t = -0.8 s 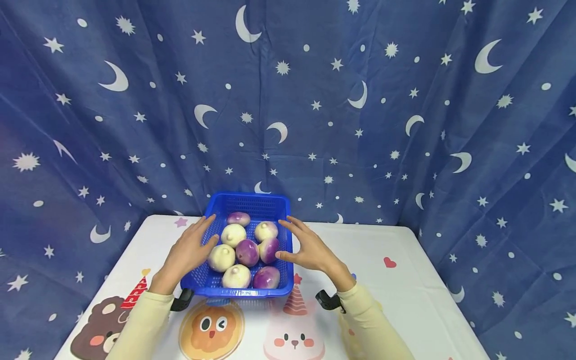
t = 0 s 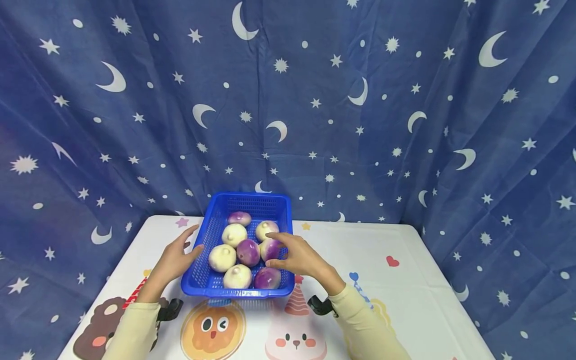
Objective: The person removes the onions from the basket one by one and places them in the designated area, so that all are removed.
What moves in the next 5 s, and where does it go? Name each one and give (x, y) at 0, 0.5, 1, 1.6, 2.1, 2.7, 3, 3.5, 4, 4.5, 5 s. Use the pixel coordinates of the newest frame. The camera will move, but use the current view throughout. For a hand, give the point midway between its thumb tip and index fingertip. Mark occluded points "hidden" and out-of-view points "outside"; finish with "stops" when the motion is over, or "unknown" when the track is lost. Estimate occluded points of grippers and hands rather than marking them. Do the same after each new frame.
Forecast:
purple and white onion: (267, 279) (267, 279) (267, 279) (264, 280) (263, 280) (263, 271) (264, 264) (271, 248) (289, 237) (304, 226) (310, 222)
right hand: (266, 249) (256, 261) (255, 268) (261, 277) (262, 281) (262, 271) (263, 263) (273, 248) (291, 237) (307, 227) (312, 223)

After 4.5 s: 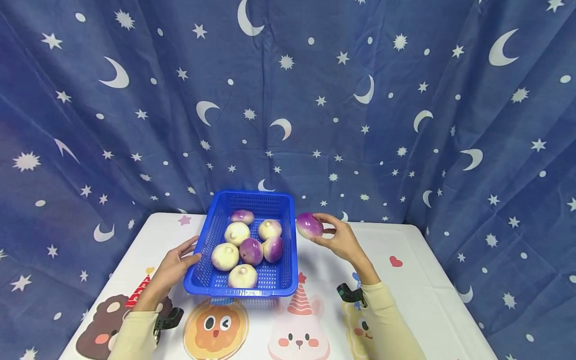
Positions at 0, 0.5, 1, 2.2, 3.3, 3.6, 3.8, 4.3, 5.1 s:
right hand: (311, 227) (315, 222) (314, 223) (320, 223) (318, 218) (317, 220) (314, 220) (300, 225) (260, 248)

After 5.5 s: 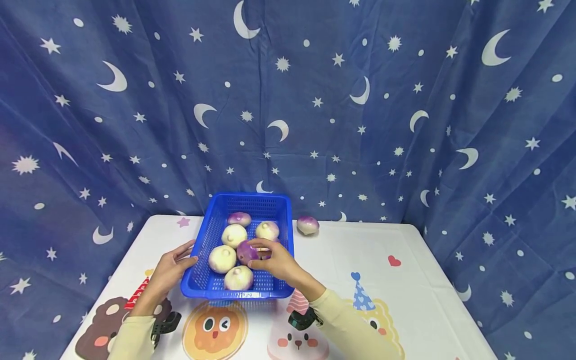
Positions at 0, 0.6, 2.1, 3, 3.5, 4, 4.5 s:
white onion with purple base: (239, 278) (239, 278) (236, 277) (239, 264) (250, 256) (263, 245) (285, 239)
right hand: (247, 254) (239, 263) (237, 276) (241, 262) (250, 254) (267, 243) (288, 238)

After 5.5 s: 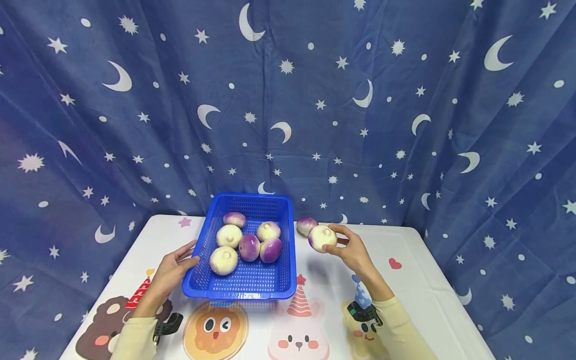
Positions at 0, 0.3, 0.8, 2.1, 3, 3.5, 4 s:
white onion with purple base: (322, 238) (328, 237) (331, 235) (333, 228) stops
right hand: (324, 237) (331, 235) (333, 234) (335, 227) (341, 225) (348, 220) (342, 217)

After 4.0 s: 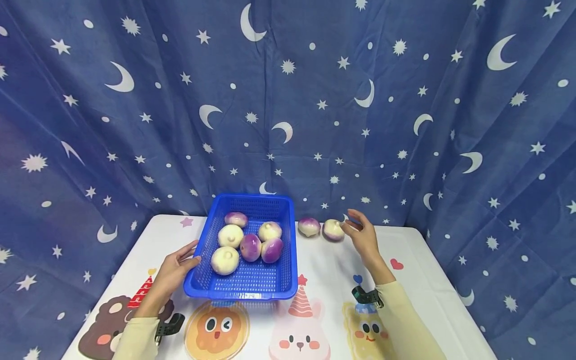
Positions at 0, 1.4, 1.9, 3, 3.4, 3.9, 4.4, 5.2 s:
right hand: (343, 217) (298, 222) (270, 228) (230, 244) (228, 247) (224, 249) (222, 255) (219, 255)

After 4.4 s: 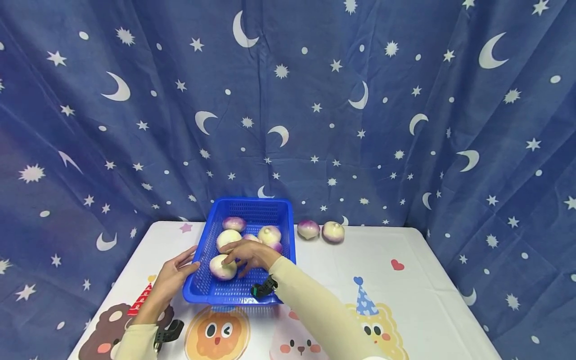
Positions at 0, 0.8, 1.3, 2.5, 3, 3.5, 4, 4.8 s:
white onion with purple base: (223, 267) (221, 265) (217, 263) (250, 245) (264, 246) (287, 244) (308, 241) (340, 241)
right hand: (220, 259) (217, 260) (215, 257) (251, 238) (264, 242) (288, 239) (309, 236) (340, 236)

